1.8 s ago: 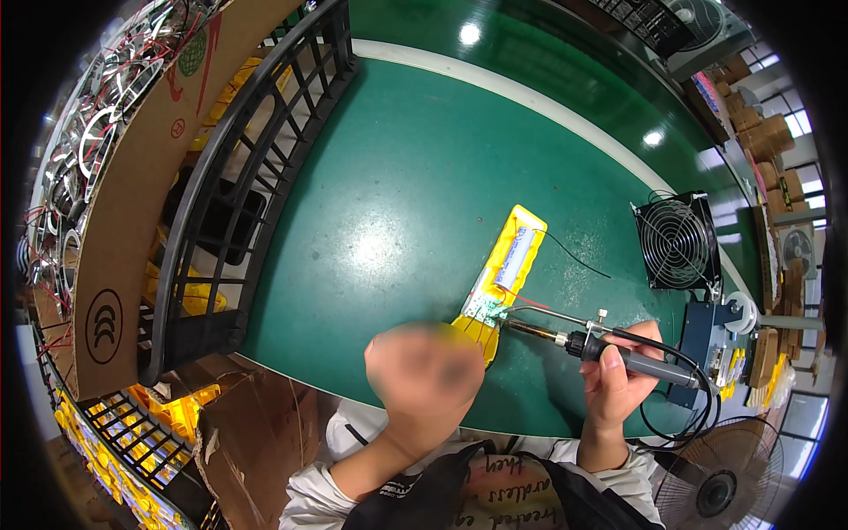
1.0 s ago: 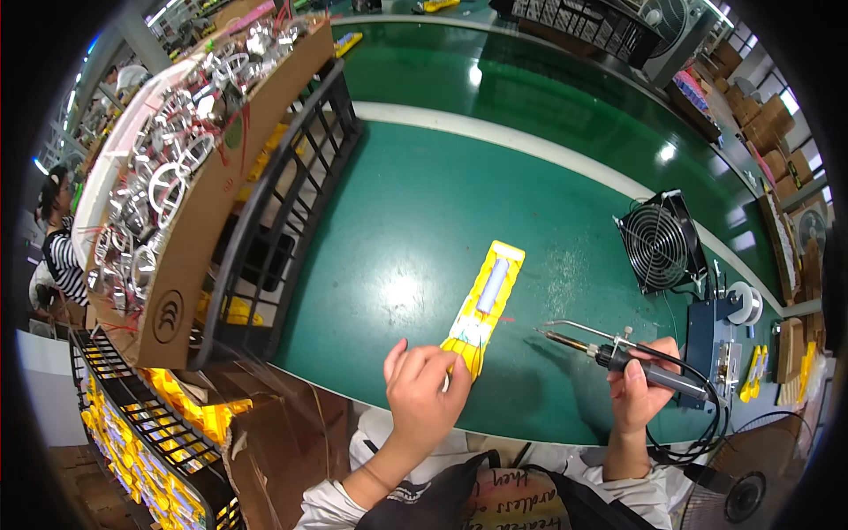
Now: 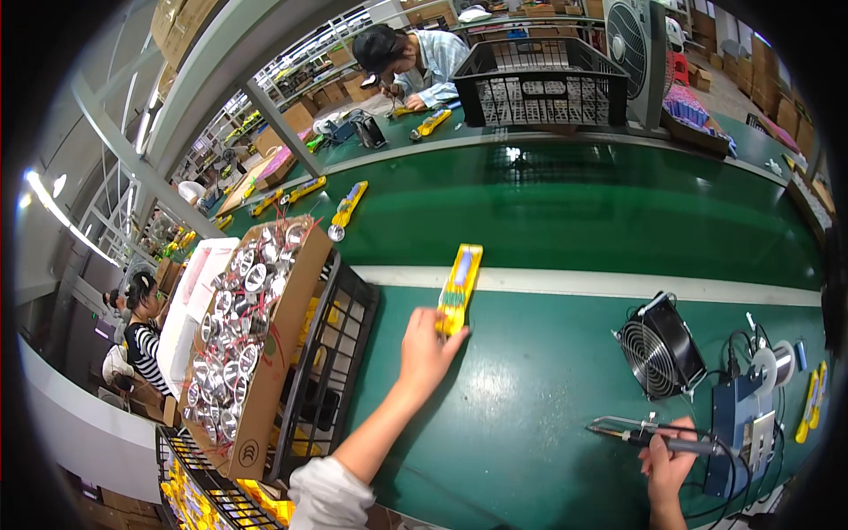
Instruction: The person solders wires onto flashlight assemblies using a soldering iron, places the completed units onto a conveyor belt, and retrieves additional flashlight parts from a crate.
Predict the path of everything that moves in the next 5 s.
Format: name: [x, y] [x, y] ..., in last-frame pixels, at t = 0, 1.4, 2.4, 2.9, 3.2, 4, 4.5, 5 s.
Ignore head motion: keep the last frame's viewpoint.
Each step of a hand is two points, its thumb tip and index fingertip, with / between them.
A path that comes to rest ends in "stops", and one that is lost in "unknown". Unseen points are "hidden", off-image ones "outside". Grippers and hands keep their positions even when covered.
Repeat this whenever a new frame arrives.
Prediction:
soldering iron with grey handle: [652, 439] [642, 439] [641, 439] [649, 425] [653, 416] [635, 417] [649, 415] [648, 421]
yellow flashlight assembly: [458, 289] [426, 200] stops
right hand: [656, 437]/[664, 431] [646, 436]/[654, 432] [644, 434]/[653, 431] [661, 415]/[667, 405] [656, 413]/[661, 408] [642, 417]/[645, 414] [648, 415]/[652, 412] [651, 418]/[652, 421]

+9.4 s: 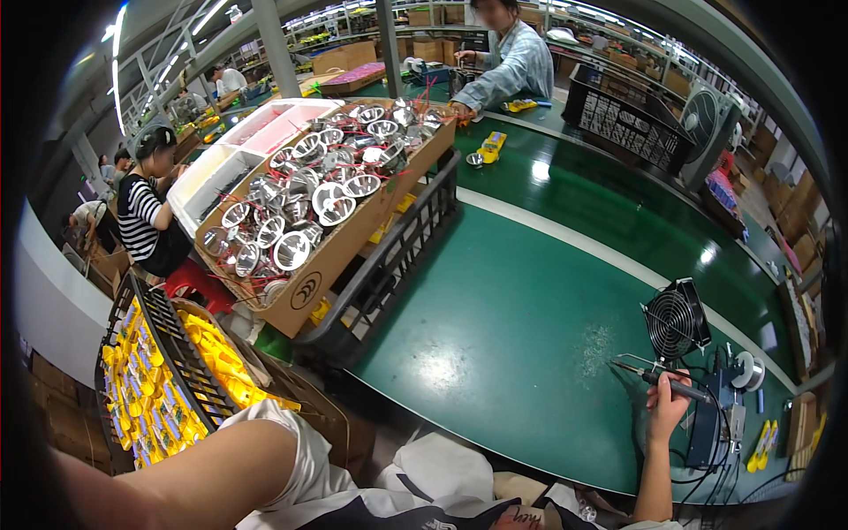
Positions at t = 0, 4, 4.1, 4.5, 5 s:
soldering iron with grey handle: [662, 380] hidden hidden [681, 388] [677, 385]
yellow flashlight assembly: hidden [106, 318] [159, 339] [533, 350] [519, 362]

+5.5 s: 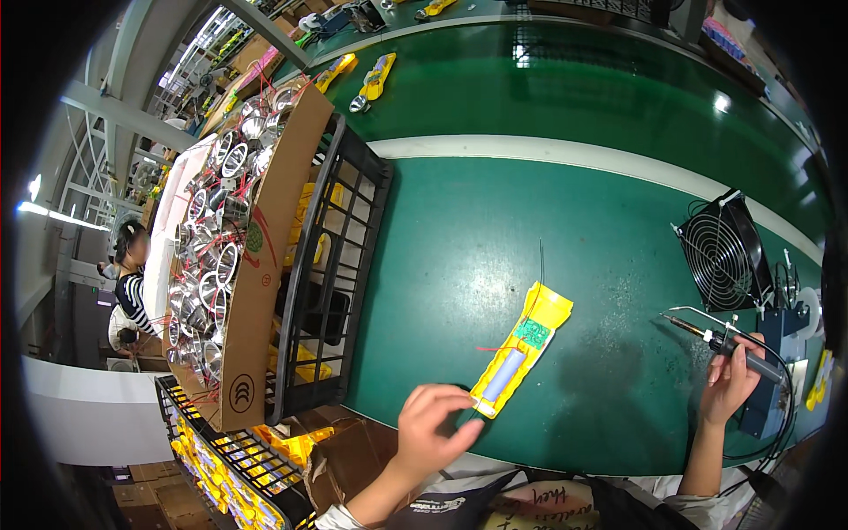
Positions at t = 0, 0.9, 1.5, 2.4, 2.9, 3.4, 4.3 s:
yellow flashlight assembly: [522, 348] [535, 328] [526, 323] stops
left hand: [478, 417]/[468, 400] [526, 360]/[543, 355] [463, 368]/[453, 335] [212, 247]/[197, 216] [143, 199]/[135, 201] [112, 273]/[99, 264] [377, 329]/[363, 288]

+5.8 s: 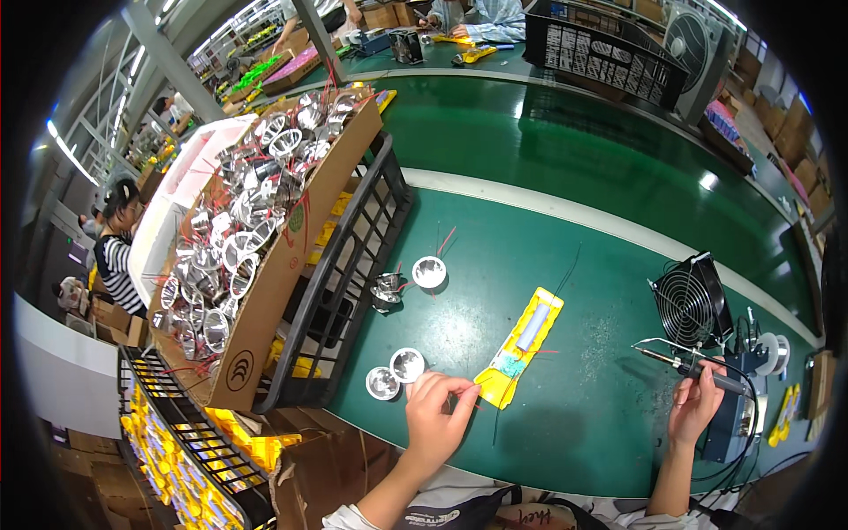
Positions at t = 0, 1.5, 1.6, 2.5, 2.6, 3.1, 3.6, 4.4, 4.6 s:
soldering iron with grey handle: [694, 372] [591, 380] [591, 381] [588, 382] [588, 382] [589, 383] stops
silver reflector cup with wires: [407, 364] [417, 367] [417, 367] [418, 366] [417, 366] [417, 366] [414, 363] [420, 354] [421, 354]
left hand: [472, 388]/[468, 388] [495, 385]/[488, 385] stops
right hand: [710, 367]/[704, 362] [591, 370]/[599, 373] [591, 370]/[599, 373] [588, 375]/[597, 374] stops

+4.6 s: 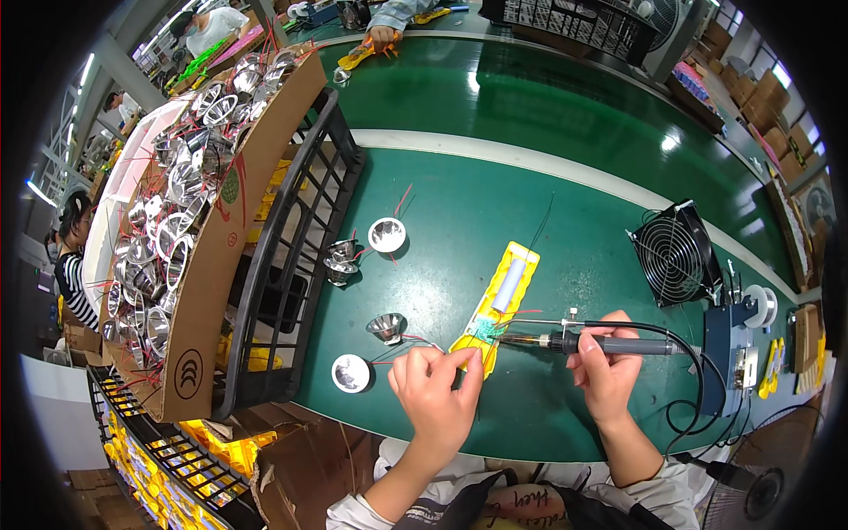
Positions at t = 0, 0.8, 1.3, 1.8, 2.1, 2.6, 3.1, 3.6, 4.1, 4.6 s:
soldering iron with grey handle: [587, 343] [581, 343] [580, 345] [585, 346] [595, 342] [623, 341] [686, 345] [690, 336] [679, 338] [682, 334]
yellow flashlight assembly: [497, 307] [497, 307] [497, 307] [497, 307] [497, 307] [497, 307] [507, 208] [486, 68] [481, 65] [475, 67]
silver reflector cup with wires: [387, 329] [387, 326] [387, 327] [387, 327] [387, 327] [387, 336] [428, 217] [457, 140] [475, 94] hidden
silver reflector cup with wires: [350, 372] [350, 372] [350, 372] [350, 372] [350, 372] [350, 372] [394, 250] [429, 166] [452, 115] hidden
left hand: [474, 359]/[468, 356] [475, 360]/[471, 355] [474, 358]/[471, 355] [475, 359]/[470, 356] [479, 356]/[474, 349] [477, 370]/[469, 356] [500, 265]/[477, 242] [488, 93]/[467, 87] [455, 88]/[433, 84] [466, 94]/[457, 92]
right hand: [586, 336]/[595, 334] [580, 336]/[589, 334] [579, 337]/[588, 335] [587, 337]/[597, 335] [599, 335]/[606, 333] [629, 335]/[635, 331] [694, 343]/[695, 340] [694, 330]/[693, 331] [682, 330]/[685, 330] [683, 328]/[686, 329]

